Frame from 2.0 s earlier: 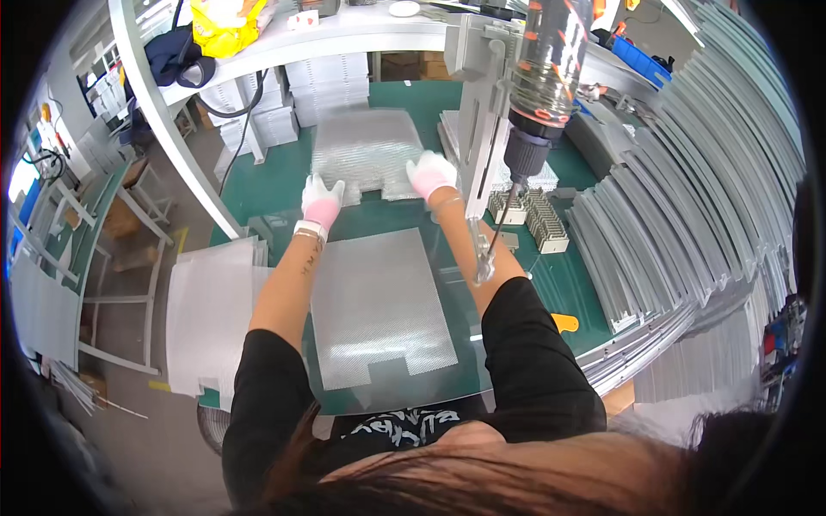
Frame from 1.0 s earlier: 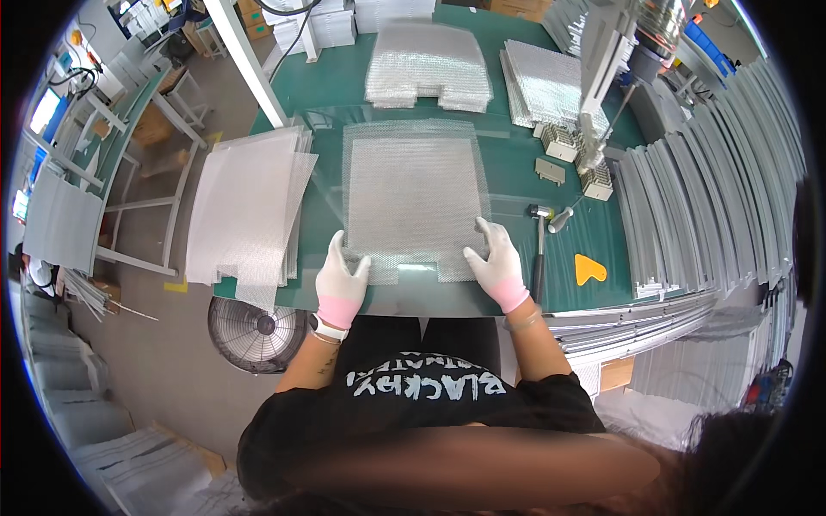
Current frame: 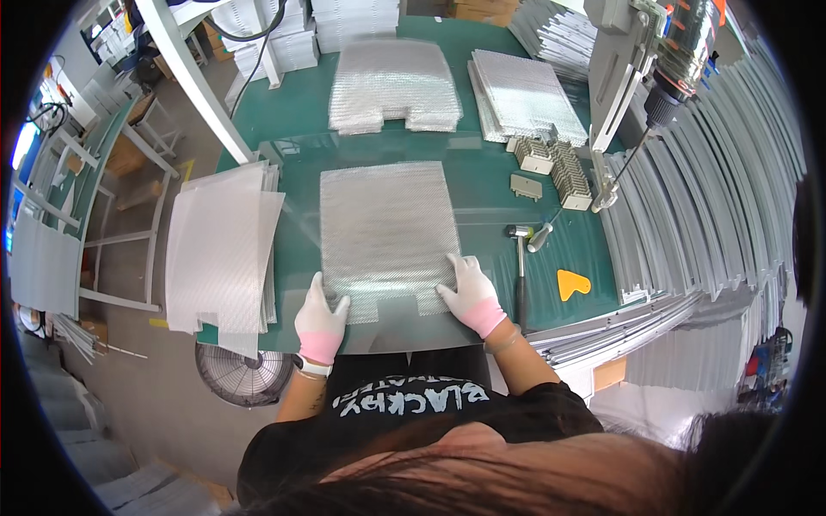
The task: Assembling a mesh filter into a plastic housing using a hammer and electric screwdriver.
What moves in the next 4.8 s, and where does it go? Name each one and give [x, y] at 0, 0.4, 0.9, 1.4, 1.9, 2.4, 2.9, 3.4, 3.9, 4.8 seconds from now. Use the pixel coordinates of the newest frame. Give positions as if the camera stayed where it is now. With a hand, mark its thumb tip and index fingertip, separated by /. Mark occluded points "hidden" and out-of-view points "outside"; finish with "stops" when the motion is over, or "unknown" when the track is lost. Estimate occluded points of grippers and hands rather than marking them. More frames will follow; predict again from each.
silver mesh filter sheet: [527, 95] [518, 86] [469, 50] [382, 217] [389, 239] [391, 236] [394, 270] [395, 279] stops
gray plastic latch: [525, 187] [525, 187] [525, 187] [525, 187] [525, 187] [525, 187] [503, 212] [406, 366] stops
left hand: [347, 299]/[317, 273] [349, 299]/[341, 262] [369, 284]/[364, 246] [349, 275]/[322, 245] [360, 288]/[333, 252] [358, 287]/[332, 248] [379, 367]/[374, 344] [378, 349]/[388, 350] [387, 353]/[397, 357] [392, 357]/[401, 351]
right hand: [440, 286]/[450, 253] [493, 118]/[519, 108] [503, 139]/[533, 117] [458, 276]/[485, 224] [444, 287]/[466, 248] [457, 267]/[463, 251] [508, 220]/[507, 211] [412, 354]/[405, 354] [415, 349]/[408, 350] [432, 342]/[426, 343]

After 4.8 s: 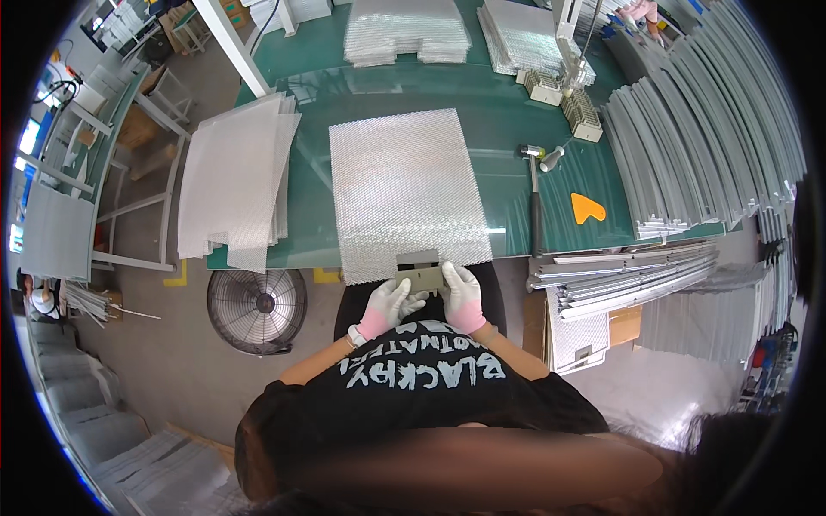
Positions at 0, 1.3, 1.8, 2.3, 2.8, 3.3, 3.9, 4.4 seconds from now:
silver mesh filter sheet: [408, 193] [429, 204] [420, 170] [420, 170] [420, 170] [420, 170] [416, 146] [407, 137]
gray plastic latch: [421, 279] [458, 275] [429, 228] [429, 228] [429, 228] [429, 228] [402, 203] [399, 188]
aluminum frame strip: hidden hidden [584, 283] [535, 287] [444, 323] [449, 357] [480, 316] [483, 307]
left hand: [406, 280]/[416, 277] [450, 252]/[462, 226] [448, 317]/[453, 311] [449, 309]/[457, 299] [212, 255]/[256, 251] [357, 247]/[333, 222] [463, 201]/[468, 201] [464, 179]/[471, 176]
right hand: [447, 265]/[441, 267] [440, 283]/[434, 288] [500, 282]/[497, 279] [453, 307]/[447, 299] [633, 290]/[622, 281] [539, 144]/[537, 153] [484, 256]/[489, 228] [479, 241]/[486, 212]

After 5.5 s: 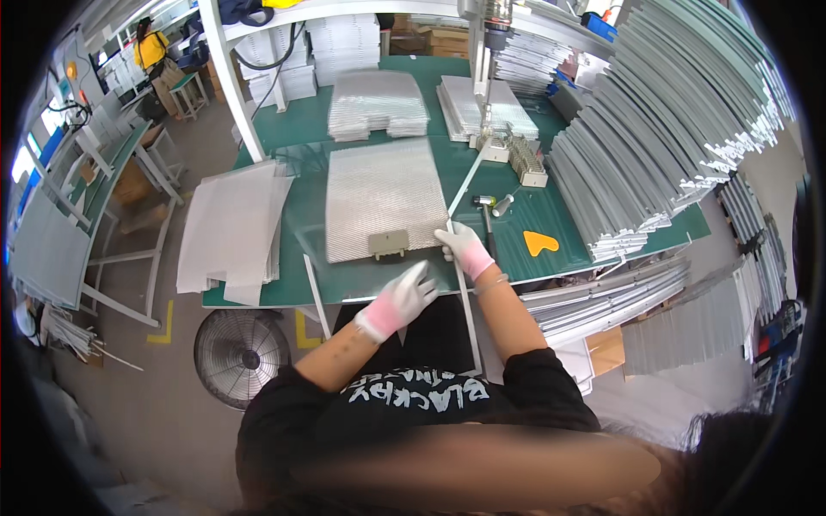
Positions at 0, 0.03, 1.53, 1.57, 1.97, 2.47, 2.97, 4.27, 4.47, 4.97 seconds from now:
silver mesh filter sheet: [385, 200] [387, 196] [382, 44] [383, 43] [379, 156] [375, 193] [374, 188] [367, 200] [371, 212] [387, 312]
gray plastic latch: [388, 243] [390, 245] [380, 161] [378, 161] [381, 234] [377, 246] [376, 246] [367, 241] [369, 245] [373, 254]
aluminum frame strip: [469, 322] [469, 321] [381, 266] [376, 262] [382, 265] [374, 255] [377, 255] [480, 161] [475, 190] [375, 254]
left hand: [413, 264]/[428, 260] [403, 269]/[419, 264] [298, 169]/[294, 167] [297, 169]/[292, 170] [325, 236]/[320, 218] [302, 219]/[297, 206] [301, 220]/[295, 204] [273, 213]/[280, 192] [280, 267]/[301, 256] [303, 294]/[330, 286]
right hand: [436, 231]/[437, 233] [437, 231]/[439, 234] [459, 152]/[475, 172] [461, 151]/[477, 172] [440, 219]/[436, 209] [457, 195]/[454, 182] [468, 181]/[467, 175] [464, 161]/[459, 156] [482, 197]/[474, 199] [513, 335]/[503, 316]

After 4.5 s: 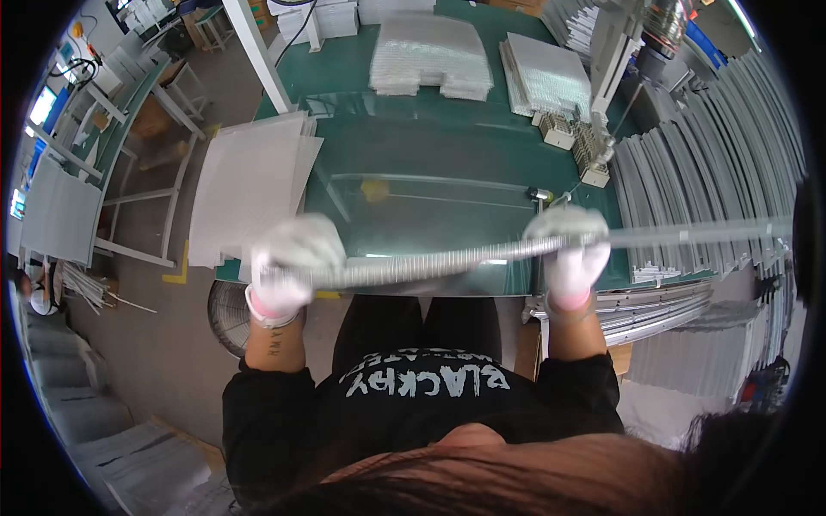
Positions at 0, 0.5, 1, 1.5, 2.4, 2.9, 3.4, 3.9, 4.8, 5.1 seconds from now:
silver mesh filter sheet: [432, 264] [423, 341] [417, 333] [417, 210] [424, 329] [423, 326] [406, 210] [419, 199] [405, 219] [391, 220]
gray plastic latch: [415, 265] [415, 262] [416, 255] [417, 243] [411, 257] [411, 258] [408, 252] [414, 255] [398, 272] [392, 272]
aluminum frame strip: [561, 243] [417, 252] [459, 249] [425, 249] [412, 247] [413, 249] [411, 256] [415, 262] [372, 158] [352, 153]
left hand: [307, 301]/[332, 277] [329, 272]/[358, 265] [447, 258]/[456, 253] [300, 204]/[295, 191] [360, 295]/[385, 266] [349, 266]/[354, 249] [293, 200]/[290, 180] [305, 177]/[301, 155] [333, 169]/[282, 137] [339, 160]/[284, 143]
right hand: [563, 243]/[550, 234] [549, 393]/[544, 364] [563, 365]/[546, 342] [536, 183]/[526, 175] [554, 348]/[544, 321] [550, 344]/[542, 321] [522, 196]/[523, 184] [527, 165]/[564, 109] [459, 188]/[399, 159] [444, 179]/[383, 144]

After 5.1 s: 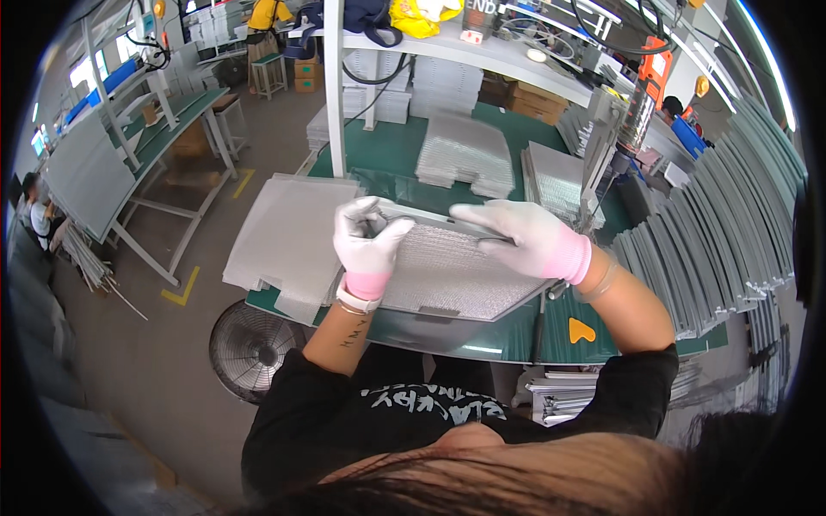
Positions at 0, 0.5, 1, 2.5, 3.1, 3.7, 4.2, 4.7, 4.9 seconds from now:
silver mesh filter sheet: [445, 271] [444, 267] [458, 257] [474, 240] [472, 239] [471, 237] [464, 243] [467, 237] [472, 236]
gray plastic latch: [439, 311] [434, 310] [441, 308] [425, 215] [421, 214] [422, 213] [416, 218] [421, 213] [428, 212]
aluminum frame strip: [426, 217] [424, 208] [466, 206] [490, 209] [488, 206] [489, 207] [476, 221] [482, 212] [487, 211]
black-handled hammer: [539, 322] [539, 322] [539, 322] [658, 278] [660, 275] [602, 289] [567, 307] stops
orange electric screwdriver with screw feeder: [644, 101] [644, 101] [644, 101] [644, 101] [644, 101] [644, 101] [644, 101] [647, 174] [649, 177]
left hand: [409, 222]/[371, 197] [388, 214]/[380, 192] [382, 202]/[375, 183] [562, 281]/[556, 259] [555, 275]/[563, 245] [553, 270]/[566, 244] [560, 281]/[546, 283] [566, 273]/[559, 266] [570, 276]/[567, 268]
right hand: [487, 246]/[455, 213] [488, 243]/[452, 211] [547, 256]/[550, 232] [630, 328]/[649, 291] [637, 322]/[657, 288] [595, 337]/[604, 301] [633, 162]/[664, 142] [665, 138]/[662, 133] [680, 164]/[673, 148]

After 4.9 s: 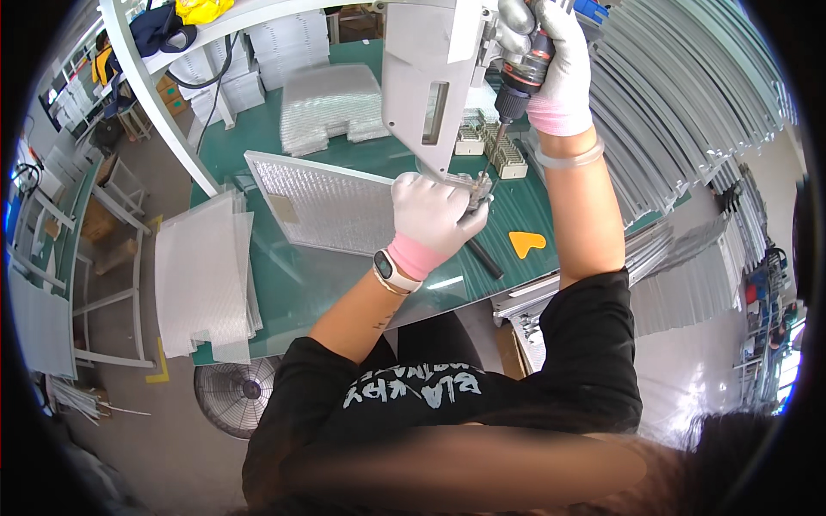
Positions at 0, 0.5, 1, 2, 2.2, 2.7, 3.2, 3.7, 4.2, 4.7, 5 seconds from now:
silver mesh filter sheet: [343, 209] [338, 200] [303, 199] [364, 292] [358, 290] [433, 343] [451, 357] [455, 355] [445, 351] [357, 265] [362, 259]
gray plastic latch: [283, 208] [289, 197] [294, 192] [329, 235] [328, 240] hidden hidden hidden hidden [339, 184] [340, 173]
aluminum frame strip: [348, 173] [333, 166] [275, 144] [364, 292] [358, 290] [419, 314] [437, 338] [444, 341] [434, 324] [357, 265] [362, 259]
orange electric screwdriver with screw feeder: [527, 58] [499, 77] [500, 60] [569, 52] [601, 66] [523, 125] [514, 181] [497, 209] [484, 170] [564, 15] [523, 33]
left hand: [479, 205]/[471, 198] [477, 211]/[475, 204] [467, 229]/[471, 220] [348, 389]/[346, 382] [350, 384]/[354, 370] [412, 323]/[394, 325] [430, 344]/[415, 335] [435, 346]/[434, 328] [424, 331]/[417, 314] [336, 181]/[320, 186] [331, 172]/[315, 170]
right hand: [578, 25]/[561, 7] [520, 50]/[470, 56] [502, 76]/[443, 46] outside [630, 5]/outside [550, 90]/[507, 86] [543, 186]/[498, 164] [493, 259]/[449, 192] [496, 193]/[452, 132] [552, 11]/outside [489, 182]/[484, 145]

